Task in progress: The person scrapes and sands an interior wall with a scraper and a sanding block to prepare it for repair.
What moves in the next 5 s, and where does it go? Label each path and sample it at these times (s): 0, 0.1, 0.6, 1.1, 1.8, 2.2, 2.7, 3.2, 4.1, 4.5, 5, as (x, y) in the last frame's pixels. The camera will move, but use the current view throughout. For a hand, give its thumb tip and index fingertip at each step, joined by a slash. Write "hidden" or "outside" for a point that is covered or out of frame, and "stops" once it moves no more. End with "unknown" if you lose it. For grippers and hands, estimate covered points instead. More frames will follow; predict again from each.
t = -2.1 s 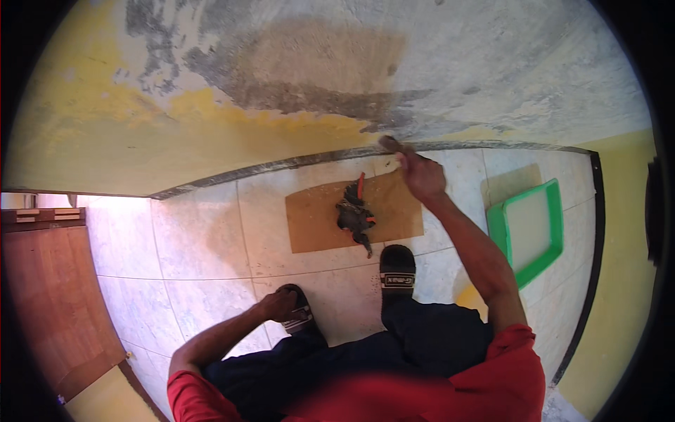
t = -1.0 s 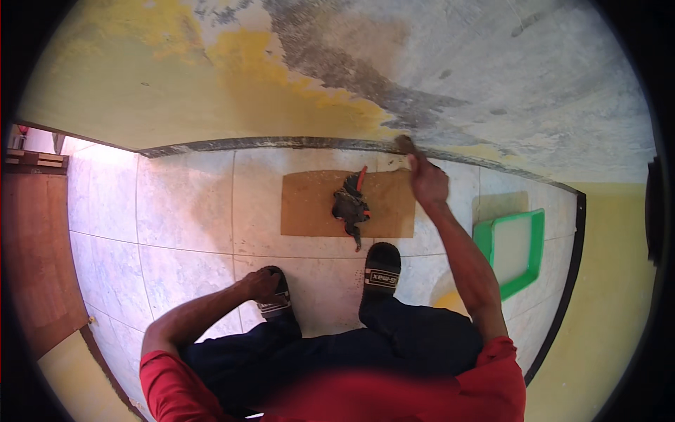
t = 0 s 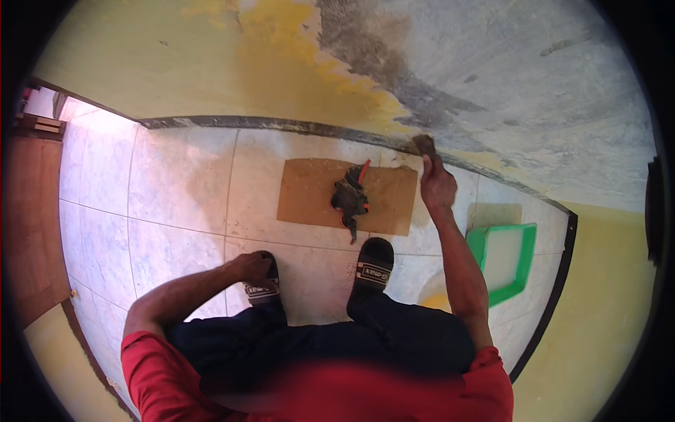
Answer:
metal scraper with wooden handle: (427, 151) (423, 155) (426, 153) (430, 149) (414, 150) (423, 146) (418, 149) (430, 153) (428, 150) (402, 135) (448, 161)
left hand: (274, 292)/(263, 268) (276, 294)/(266, 269) (277, 296)/(263, 272) (276, 291)/(261, 266) (276, 292)/(264, 268) (278, 292)/(264, 270) (277, 291)/(262, 273) (279, 292)/(263, 277) (279, 290)/(263, 275) (286, 285)/(266, 274) (422, 182)/(430, 202)
right hand: (423, 158)/(429, 165) (425, 162)/(431, 170) (424, 160)/(431, 167) (429, 160)/(436, 167) (419, 155)/(426, 157) (425, 157)/(432, 160) (423, 157)/(430, 160) (426, 156)/(434, 160) (426, 155)/(433, 159) (406, 148)/(416, 151) (449, 180)/(453, 164)

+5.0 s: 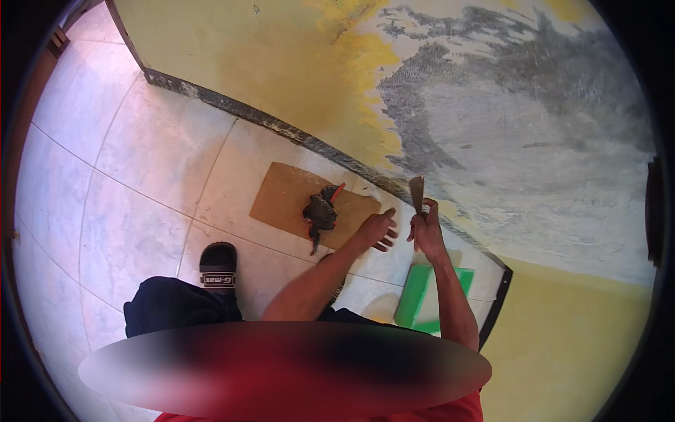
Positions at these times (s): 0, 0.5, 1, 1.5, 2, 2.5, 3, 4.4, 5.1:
metal scraper with wooden handle: (418, 198) (414, 191) (418, 189) (410, 184) (407, 182) (403, 180) (409, 182) (402, 182) (401, 184)
left hand: (393, 210)/(393, 229) (429, 199)/(422, 199) (435, 208)/(411, 189) (425, 213)/(402, 188) (426, 209)/(401, 185) (420, 212)/(399, 186) (426, 212)/(401, 184) (418, 207)/(394, 181) (417, 208)/(393, 182)
right hand: (416, 214)/(421, 202) (424, 206)/(418, 195) (423, 208)/(420, 199) (416, 211)/(417, 199) (415, 209)/(415, 196) (410, 212)/(414, 199) (415, 211)/(414, 201) (408, 206)/(407, 198) (406, 205)/(404, 199)

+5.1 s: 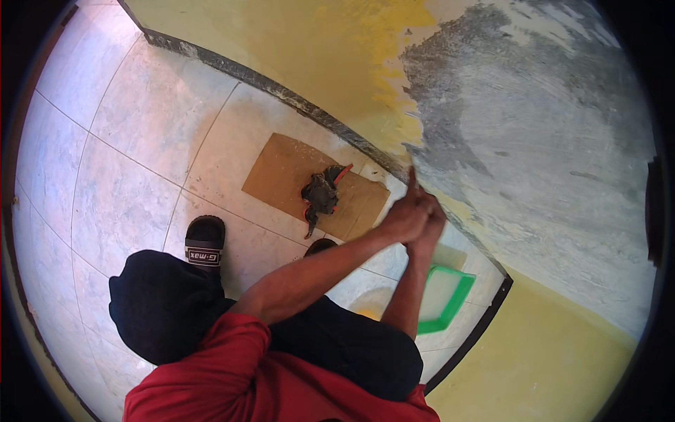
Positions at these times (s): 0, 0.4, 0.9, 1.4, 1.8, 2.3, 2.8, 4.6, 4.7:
metal scraper with wooden handle: (413, 175) (423, 172) (428, 172) (415, 174) (420, 176) (409, 172) (398, 164) (402, 170) (401, 170)
left hand: (427, 205)/(404, 170) (434, 210)/(413, 168) (438, 213)/(415, 173) (432, 203)/(409, 169) (429, 201)/(407, 164) (423, 198)/(396, 165) (423, 191)/(398, 160) (409, 200)/(386, 166) (409, 201)/(390, 167)
right hand: (415, 199)/(414, 192) (420, 204)/(423, 195) (425, 206)/(426, 194) (419, 200)/(421, 193) (416, 199)/(415, 191) (408, 199)/(408, 190) (410, 193)/(408, 186) (405, 199)/(401, 195) (403, 196)/(398, 191)

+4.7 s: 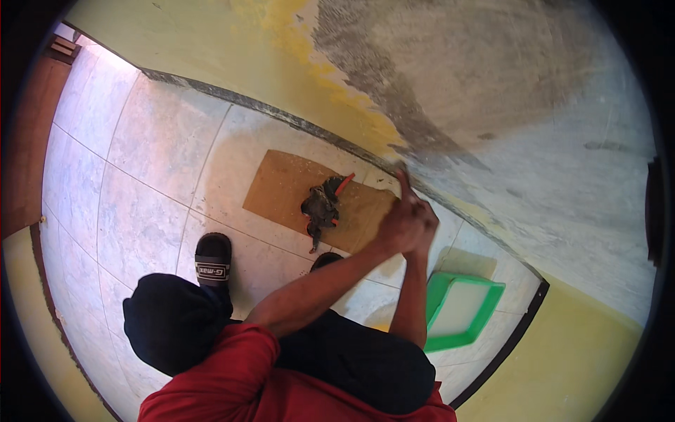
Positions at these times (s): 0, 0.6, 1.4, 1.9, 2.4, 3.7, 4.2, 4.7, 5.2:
metal scraper with wooden handle: (405, 177) (413, 182) (386, 168) (391, 175) (409, 184) (408, 222) (446, 207) (363, 251) (363, 251)
left hand: (415, 210)/(392, 175) (424, 213)/(400, 176) (412, 199)/(381, 166) (409, 207)/(385, 170) (418, 219)/(401, 179) (386, 223)/(378, 244) (222, 209)/(219, 196) (248, 199)/(242, 183) (220, 178)/(214, 165)
right hand: (409, 205)/(404, 200) (413, 209)/(409, 202) (401, 198)/(398, 193) (400, 207)/(397, 200) (410, 212)/(407, 205) (393, 216)/(399, 219) (458, 234)/(435, 214) (336, 222)/(347, 208) (315, 217)/(333, 193)

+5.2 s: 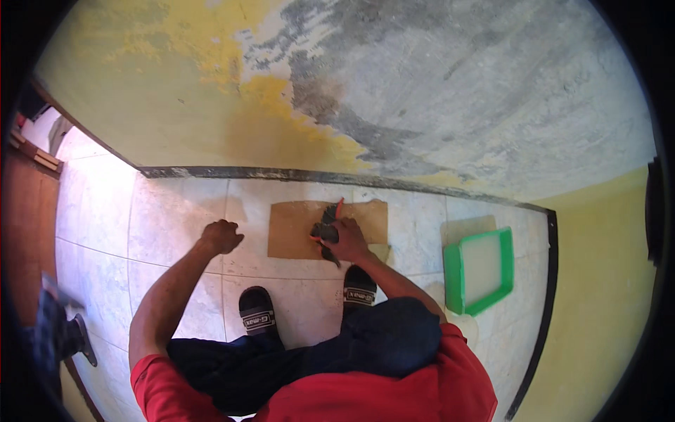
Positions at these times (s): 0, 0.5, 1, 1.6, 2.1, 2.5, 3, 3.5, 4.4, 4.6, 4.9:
dark grey rag with orange trim: (327, 231) (492, 214) (488, 255) (448, 248) (485, 268) (481, 273) (496, 262) (499, 263) (501, 268) (513, 261) (522, 228)
left hand: (243, 238)/(233, 231) (298, 232)/(289, 226) (288, 230)/(278, 221) (236, 224)/(232, 208) (240, 226)/(231, 208) (242, 228)/(233, 211) (244, 229)/(236, 211) (247, 230)/(238, 210) (256, 225)/(250, 216) (278, 239)/(271, 234) (369, 255)/(362, 231)
right hand: (329, 243)/(335, 219) (510, 215)/(491, 203) (501, 239)/(496, 243) (456, 261)/(455, 263) (491, 255)/(489, 256) (493, 258)/(487, 262) (514, 265)/(511, 258) (520, 259)/(519, 257) (520, 261)/(515, 264) (535, 256)/(530, 256) (551, 222)/(543, 218)

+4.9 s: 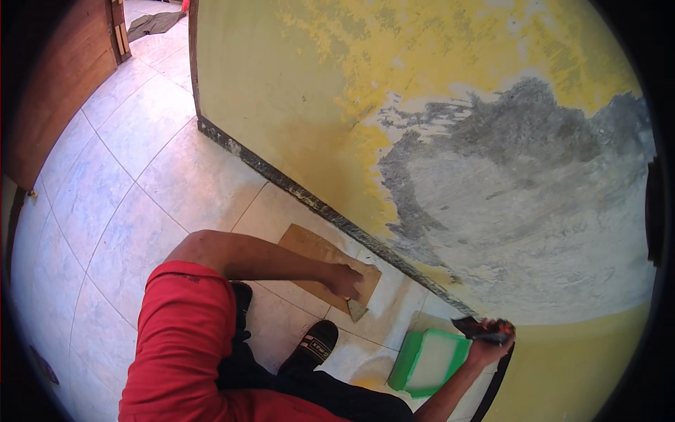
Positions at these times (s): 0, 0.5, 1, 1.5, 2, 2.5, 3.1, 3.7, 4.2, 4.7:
dark grey rag with orange trim: (488, 332) (391, 271) (424, 306) (427, 360) (435, 360) (389, 223) (378, 169) (332, 257) (316, 236) (401, 236)
left hand: (359, 302)/(358, 281) (381, 268)/(380, 263) (364, 271)/(366, 266) (275, 220)/(278, 206) (262, 208)/(263, 193) (273, 201)/(273, 184) (252, 220)/(251, 202) (280, 226)/(279, 207) (275, 233)/(278, 214) (268, 232)/(270, 213)
right hand: (514, 334)/(509, 329) (423, 262)/(401, 254) (431, 303)/(430, 301) (439, 356)/(432, 357) (451, 354)/(443, 353) (386, 241)/(394, 228) (368, 177)/(376, 177) (323, 217)/(330, 217) (306, 245)/(313, 242) (392, 230)/(395, 231)

